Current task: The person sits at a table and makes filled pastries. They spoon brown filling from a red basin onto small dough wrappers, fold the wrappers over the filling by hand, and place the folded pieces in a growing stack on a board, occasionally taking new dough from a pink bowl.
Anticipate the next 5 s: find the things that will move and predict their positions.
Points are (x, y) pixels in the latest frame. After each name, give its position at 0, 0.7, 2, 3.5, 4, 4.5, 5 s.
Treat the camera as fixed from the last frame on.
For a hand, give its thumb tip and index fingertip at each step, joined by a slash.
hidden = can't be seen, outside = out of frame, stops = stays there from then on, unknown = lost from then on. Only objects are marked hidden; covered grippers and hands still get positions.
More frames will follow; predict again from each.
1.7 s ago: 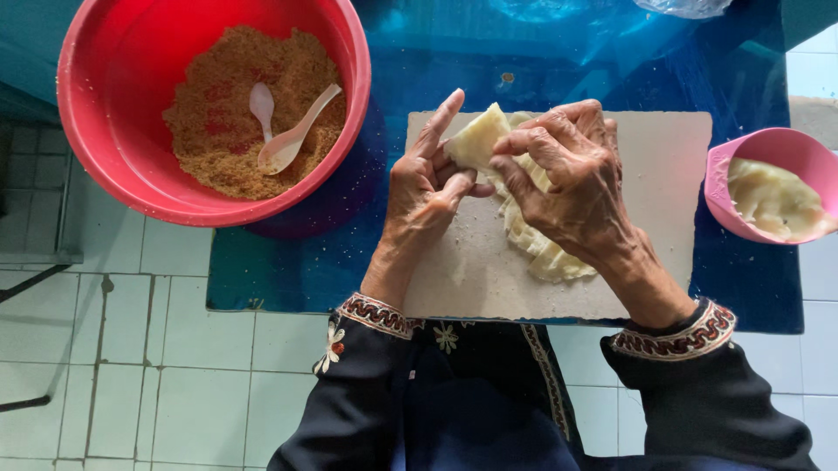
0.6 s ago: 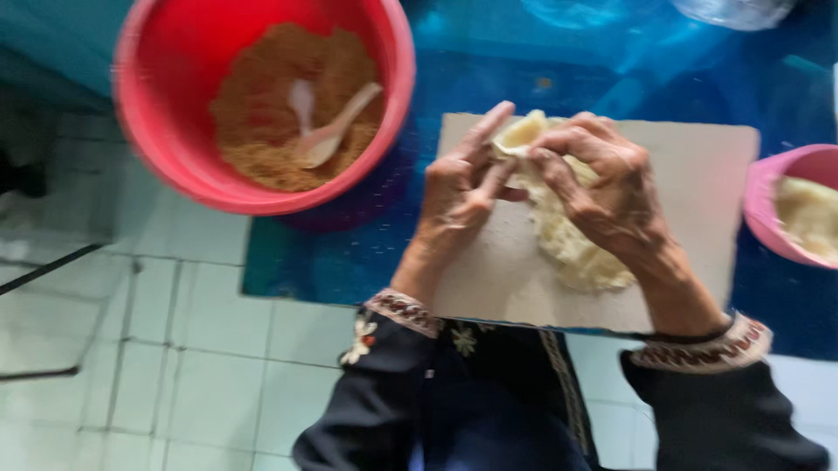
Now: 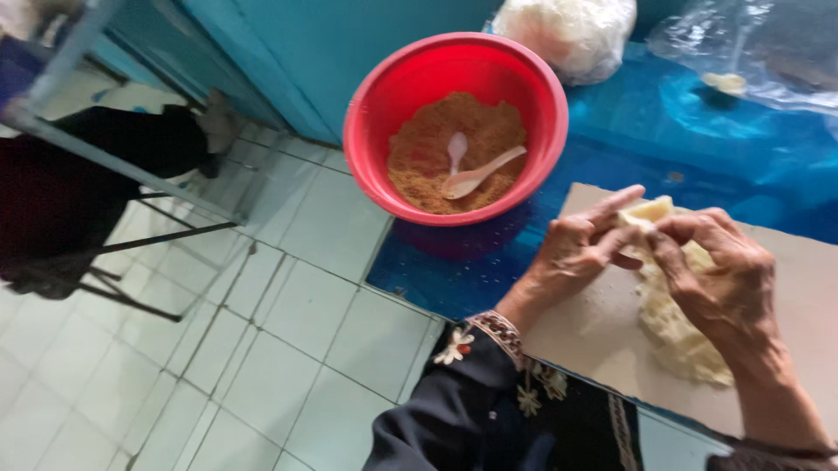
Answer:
bunch of pale dough wrappers: (646, 213) (638, 226) (635, 222) (645, 220) (635, 227) (642, 230) (628, 233)
thin pale dough wrapper: hidden hidden hidden hidden hidden (670, 238) (780, 338)
left hand: (636, 233)/(644, 188) (637, 240)/(637, 194) (613, 234)/(630, 195) (618, 244)/(635, 198) (636, 242)/(637, 197) (638, 237)/(637, 195) (611, 224)/(612, 192)
right hand: (657, 237)/(663, 231) (658, 242)/(661, 231) (634, 247)/(656, 232) (644, 235)/(662, 230) (665, 232)/(667, 228) (672, 240)/(682, 233) (821, 332)/(816, 310)

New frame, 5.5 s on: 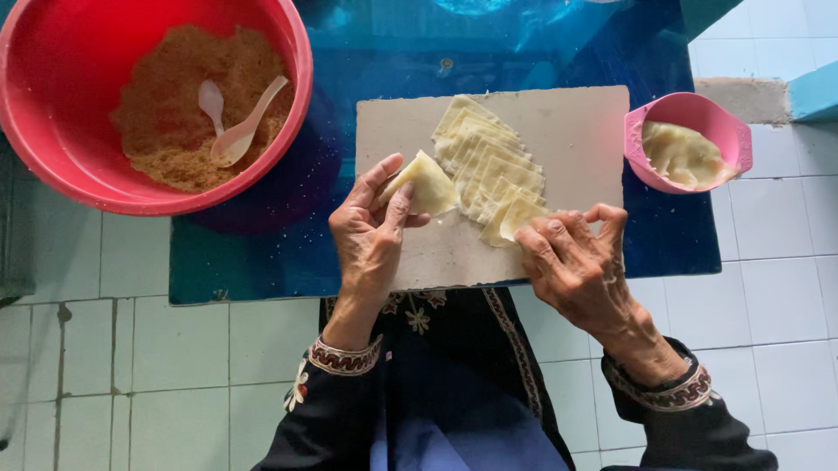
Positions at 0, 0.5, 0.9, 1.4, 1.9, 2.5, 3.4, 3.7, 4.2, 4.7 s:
bunch of pale dough wrappers: (424, 186) (426, 191) (430, 181) (430, 175) (435, 173) (433, 172) (436, 182) (447, 185) (431, 187) (430, 187)
thin pale dough wrapper: (524, 220) (520, 225) (525, 228) (533, 234) (533, 234) (533, 234) (533, 234) (533, 234) (533, 234) hidden
thin pale dough wrapper: hidden hidden hidden hidden hidden hidden (460, 174) (508, 163) (574, 199) (533, 232)
left hand: (408, 187)/(396, 155) (409, 197)/(396, 161) (418, 204)/(410, 154) (429, 202)/(411, 144) (432, 193)/(417, 151) (438, 195)/(415, 150) (427, 190)/(413, 149) (421, 191)/(408, 150) (413, 193)/(399, 153) (411, 194)/(397, 155)
right hand: (530, 240)/(521, 233) (524, 240)/(522, 225) (456, 215)/(453, 194) (439, 185)/(438, 170) (442, 195)/(439, 172) (449, 197)/(445, 181) (468, 179)/(466, 166) (543, 153)/(533, 144) (576, 209)/(585, 201) (534, 256)/(531, 249)

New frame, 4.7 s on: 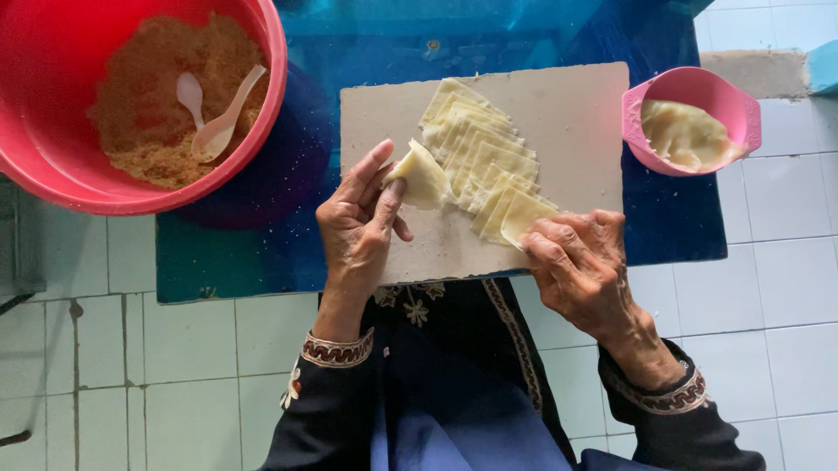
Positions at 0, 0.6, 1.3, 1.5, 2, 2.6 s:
left hand: (400, 184)/(385, 144) (411, 197)/(394, 145) (423, 189)/(406, 140) (429, 193)/(409, 142) (430, 192)/(406, 142) (419, 190)/(393, 142)
right hand: (530, 245)/(526, 239) (513, 260)/(523, 230) (448, 183)/(446, 170) (446, 189)/(446, 178) (442, 200)/(448, 188) (600, 177)/(611, 161)

